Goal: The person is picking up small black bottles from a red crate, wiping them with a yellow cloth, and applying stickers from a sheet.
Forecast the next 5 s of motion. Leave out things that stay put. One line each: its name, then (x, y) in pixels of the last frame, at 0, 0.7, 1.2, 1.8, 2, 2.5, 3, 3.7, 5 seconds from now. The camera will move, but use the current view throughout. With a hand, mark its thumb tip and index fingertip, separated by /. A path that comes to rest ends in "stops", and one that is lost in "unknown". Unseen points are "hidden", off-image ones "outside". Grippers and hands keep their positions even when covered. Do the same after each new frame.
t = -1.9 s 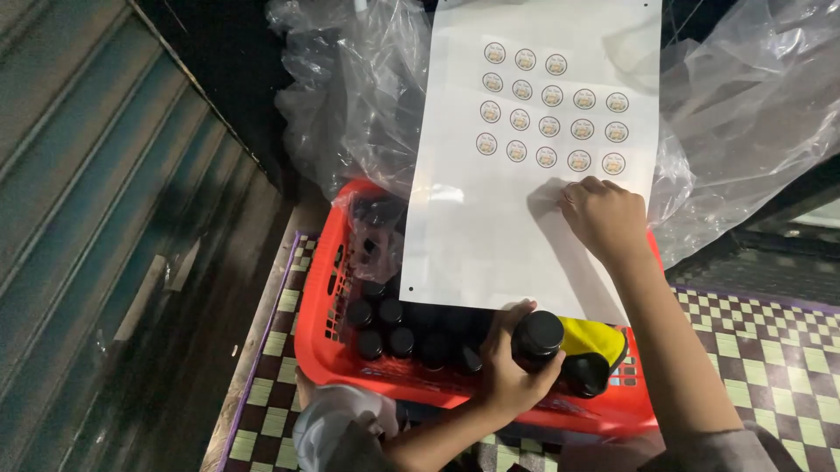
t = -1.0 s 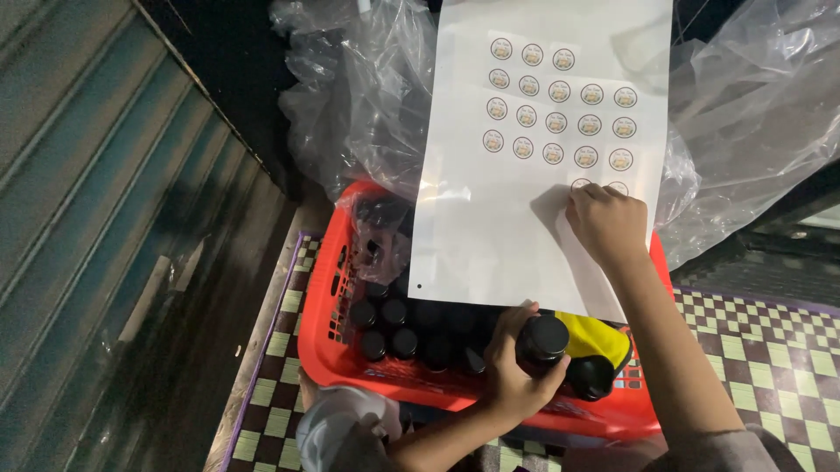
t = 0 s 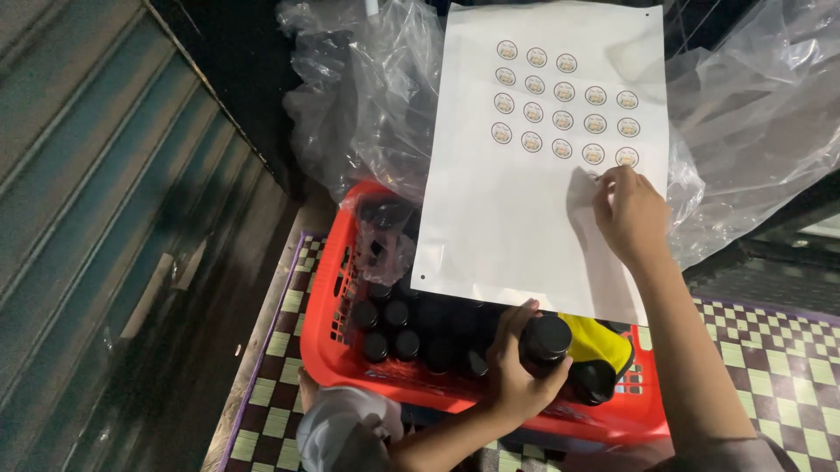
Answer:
dark bottle with black cap: (543, 346) (545, 323) (543, 322) (531, 310) (524, 304) (511, 312) (497, 303) (506, 306) (509, 308)
white sticker with round logo: (600, 181) (592, 257) (586, 263) (591, 293) (594, 306) (584, 317) (549, 332) (514, 337) (512, 332)
left hand: (565, 354)/(536, 309) (564, 342)/(536, 267) (565, 349)/(547, 275) (557, 331)/(530, 267) (557, 324)/(522, 253) (547, 307)/(521, 280) (526, 284)/(499, 259) (517, 272)/(499, 256) (526, 276)/(509, 259)
right hand: (607, 191)/(609, 184) (608, 251)/(604, 262) (596, 245)/(584, 257) (600, 301)/(601, 265) (594, 309)/(603, 300) (590, 316)/(589, 311) (548, 335)/(555, 284) (509, 335)/(532, 279) (510, 323)/(537, 274)

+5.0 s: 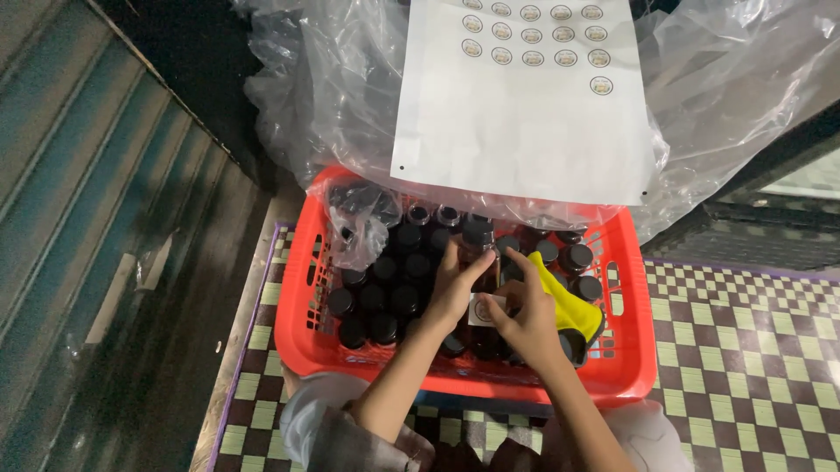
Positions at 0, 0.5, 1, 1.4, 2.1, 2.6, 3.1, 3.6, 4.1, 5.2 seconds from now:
left hand: (498, 253)/(481, 238) (499, 254)/(481, 237) (500, 255)/(483, 237) (496, 255)/(481, 239) (488, 248)/(476, 238) (490, 249)/(477, 238) (489, 249)/(475, 237) stops
right hand: (484, 301)/(508, 251) (484, 301)/(506, 250) (484, 301)/(506, 251) (485, 299)/(507, 258) (491, 316)/(506, 279) (474, 304)/(502, 264) (474, 307)/(502, 262) (471, 301)/(503, 256) (462, 318)/(492, 251) (474, 304)/(489, 274)

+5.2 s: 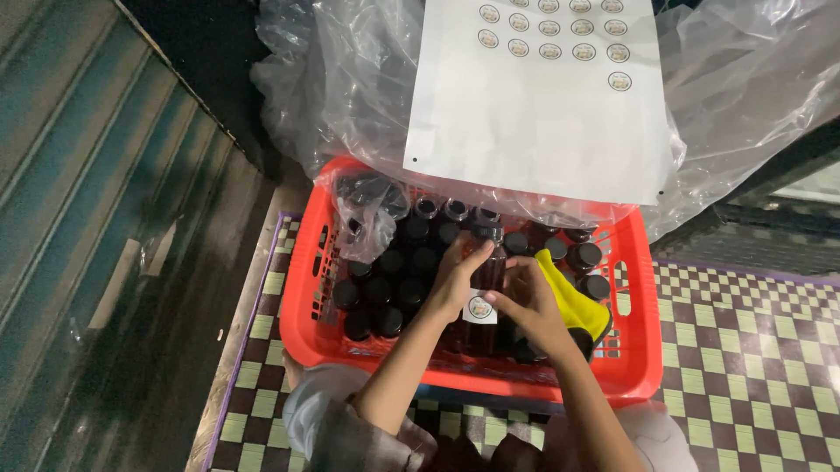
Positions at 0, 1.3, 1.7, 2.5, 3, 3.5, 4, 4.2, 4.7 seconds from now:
dark bottle with black cap: (482, 290) (481, 289) (482, 287) (490, 287) (485, 287) (479, 287) (487, 281) (503, 274) (545, 264)
white sticker with round logo: (480, 307) (478, 305) (479, 302) (492, 302) (487, 306) (477, 305) (487, 300) (502, 304) (521, 298)
left hand: (494, 243)/(489, 235) (488, 238)/(496, 240) (486, 239)/(492, 241) (506, 250)/(489, 237) (504, 248)/(489, 238) (489, 241)/(483, 234) (491, 241)/(494, 227) (494, 233)/(498, 218) (432, 222)/(467, 228)
right hand: (483, 300)/(499, 270) (476, 320)/(503, 258) (474, 319)/(498, 255) (468, 309)/(504, 257) (456, 323)/(496, 254) (480, 292)/(495, 259) (459, 307)/(501, 243) (479, 288)/(516, 246) (515, 281)/(551, 243)

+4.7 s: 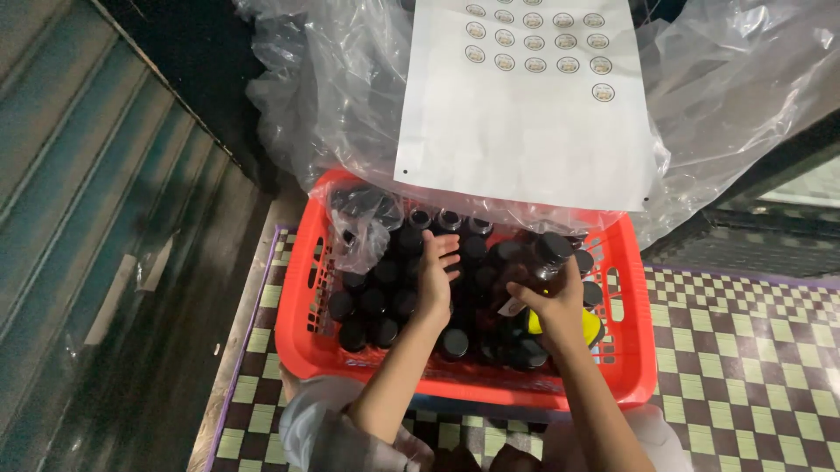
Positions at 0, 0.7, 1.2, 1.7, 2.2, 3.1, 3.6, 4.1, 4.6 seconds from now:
dark bottle with black cap: (534, 271) (553, 238) (535, 232) (526, 227) (514, 222) (518, 227) (515, 224) (513, 222) hidden
yellow and dark gray cloth: (564, 319) (530, 304) (523, 306) (516, 307) (519, 308) (520, 309) (523, 308) (526, 301) (521, 310)
left hand: (423, 233)/(458, 238) (524, 344)/(533, 300) (519, 333)/(515, 319) (519, 334)/(514, 322) (518, 332)/(515, 319) (519, 333)/(513, 323) (513, 331)/(510, 317) (516, 330)/(509, 307) (515, 337)/(510, 314)
right hand: (506, 288)/(539, 251) (532, 247)/(592, 227) (512, 243)/(562, 218) (511, 240)/(556, 214) (501, 238)/(524, 206) (504, 229)/(522, 224) (475, 236)/(479, 218) (472, 227)/(481, 224) (473, 222)/(483, 210)

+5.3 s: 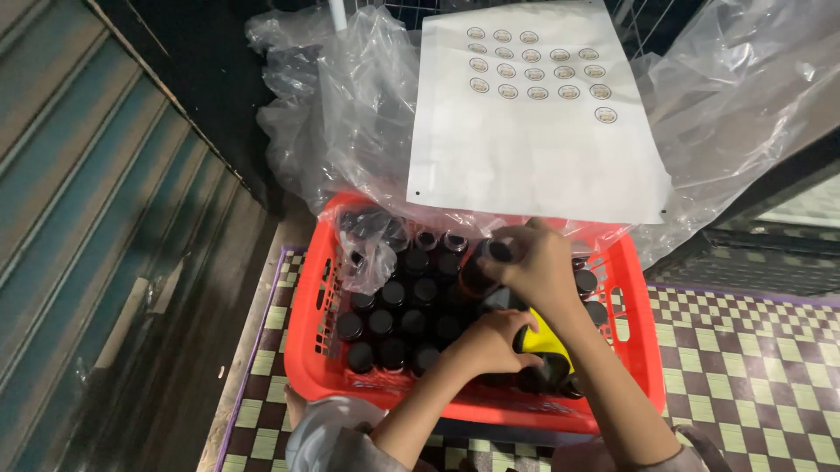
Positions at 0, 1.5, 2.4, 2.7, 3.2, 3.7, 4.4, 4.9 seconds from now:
yellow and dark gray cloth: (538, 337) (512, 327) (503, 286) (499, 289) (503, 292) (510, 280) (496, 291) (512, 281)
dark bottle: (486, 266) (481, 273) (486, 279) (485, 278) (487, 276) (487, 274) (487, 282) (492, 283)
left hand: (541, 364)/(535, 334) (507, 298)/(478, 249) (497, 304)/(485, 257) (495, 302)/(468, 245) (480, 300)/(481, 253) (500, 309)/(473, 233) (504, 307)/(478, 240) (500, 307)/(484, 262)
right hand: (484, 267)/(496, 239) (530, 325)/(526, 303) (518, 264)/(492, 255) (517, 269)/(491, 266) (509, 311)/(519, 271) (536, 252)/(503, 245) (516, 275)/(486, 272) (516, 304)/(527, 267)

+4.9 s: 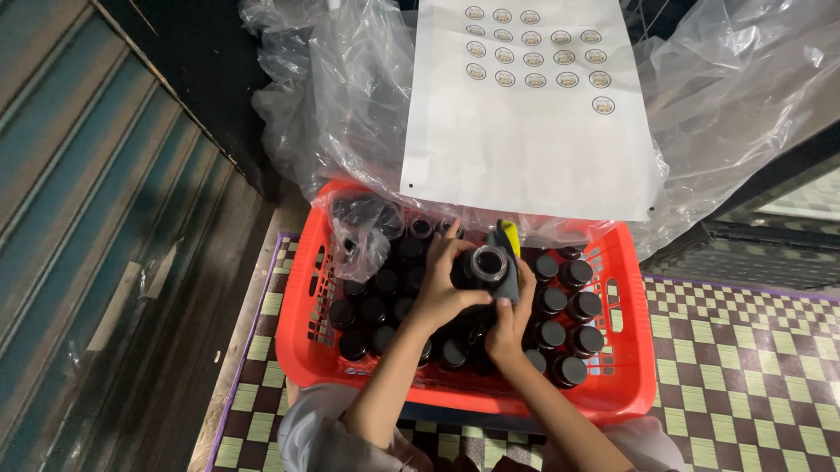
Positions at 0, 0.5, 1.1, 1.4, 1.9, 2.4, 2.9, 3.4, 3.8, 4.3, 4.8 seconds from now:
yellow and dark gray cloth: (504, 273) (495, 277) (495, 276) (493, 282) (489, 286) (490, 285) (490, 287) (492, 287) (497, 284) (499, 285) (502, 279)
black bottle cap: hidden hidden hidden hidden hidden (357, 245) (340, 235) (455, 245) (483, 252) stops
left hand: (491, 299)/(477, 253) (483, 283)/(478, 232) (498, 286)/(483, 232) (465, 260)/(442, 214) (346, 267)/(354, 256) (359, 250)/(360, 238) (355, 240)/(337, 234) (456, 269)/(462, 220) (470, 277)/(500, 261) (498, 271)/(494, 237) (504, 280)/(478, 228)
right hand: (507, 296)/(520, 259) (460, 305)/(478, 240) (460, 284)/(487, 248) (455, 294)/(486, 255) (453, 298)/(484, 258) (453, 299)/(483, 257) (454, 297)/(484, 257) (453, 295)/(482, 255) (453, 294)/(483, 257) (459, 295)/(483, 260) (464, 292)/(481, 261)

